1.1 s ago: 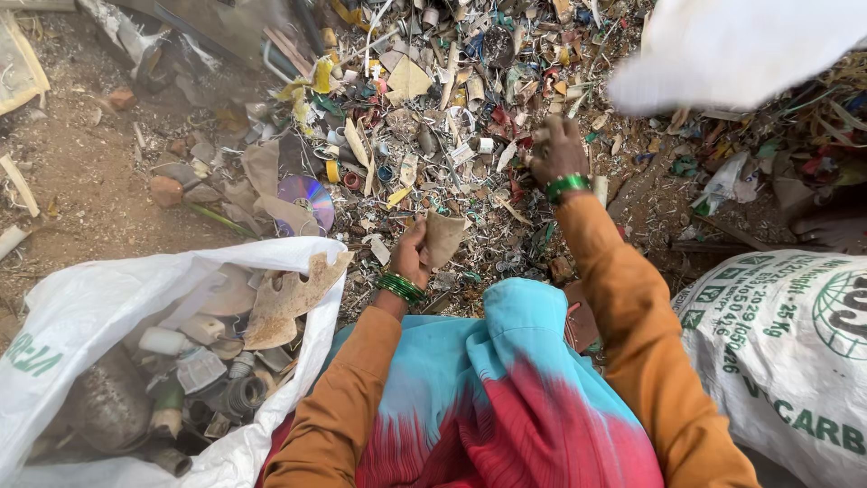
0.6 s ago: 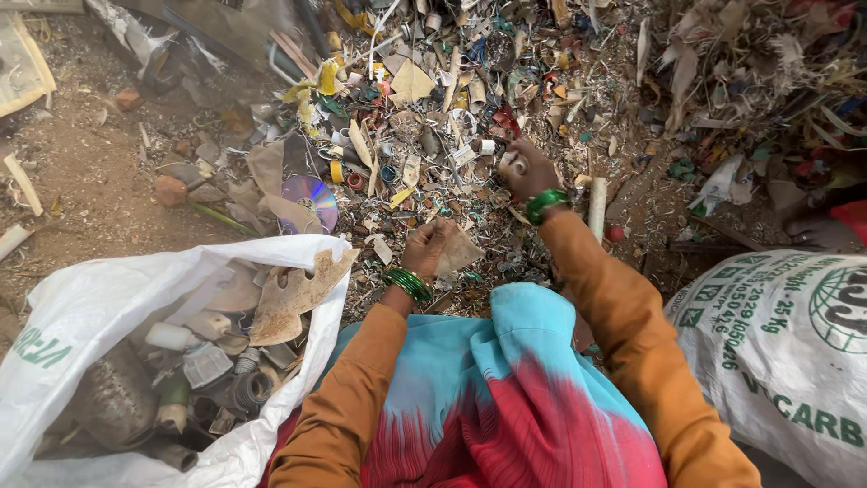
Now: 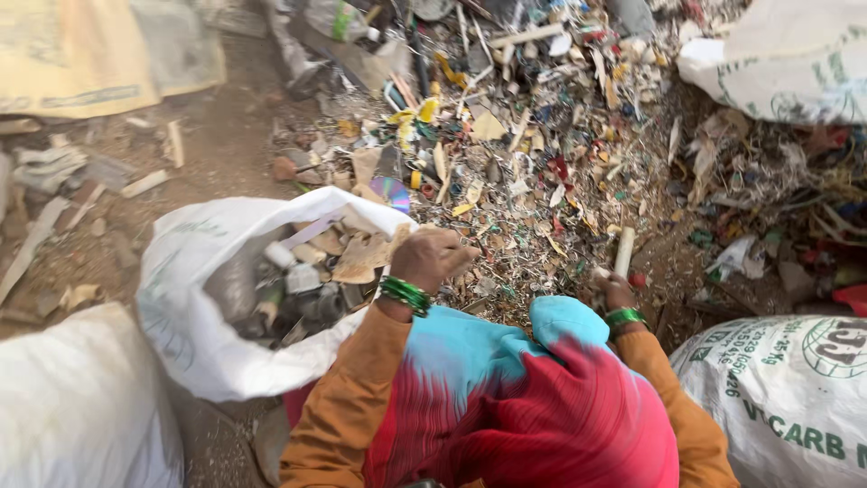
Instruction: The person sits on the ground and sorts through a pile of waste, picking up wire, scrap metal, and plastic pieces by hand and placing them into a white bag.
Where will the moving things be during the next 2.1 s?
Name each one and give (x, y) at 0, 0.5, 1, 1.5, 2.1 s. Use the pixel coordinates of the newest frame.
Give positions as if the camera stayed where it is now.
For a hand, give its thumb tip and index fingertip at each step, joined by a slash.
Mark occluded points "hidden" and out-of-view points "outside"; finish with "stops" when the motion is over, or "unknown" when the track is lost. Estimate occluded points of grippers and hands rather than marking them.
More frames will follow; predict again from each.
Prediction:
white woven sack with green print, holding scrap: (264, 296) (264, 264) (267, 248) (197, 275) (204, 315)
flat tan plastic shard: (400, 240) (345, 200) (345, 200) hidden hidden
left hand: (474, 251)/(454, 253) (339, 290)/(311, 262) (326, 276)/(299, 260) (53, 354)/(44, 347) (65, 428)/(71, 420)
right hand: (592, 263)/(594, 259) (371, 174)/(374, 119) (487, 214)/(474, 174) (514, 206)/(496, 171) (332, 224)/(341, 220)

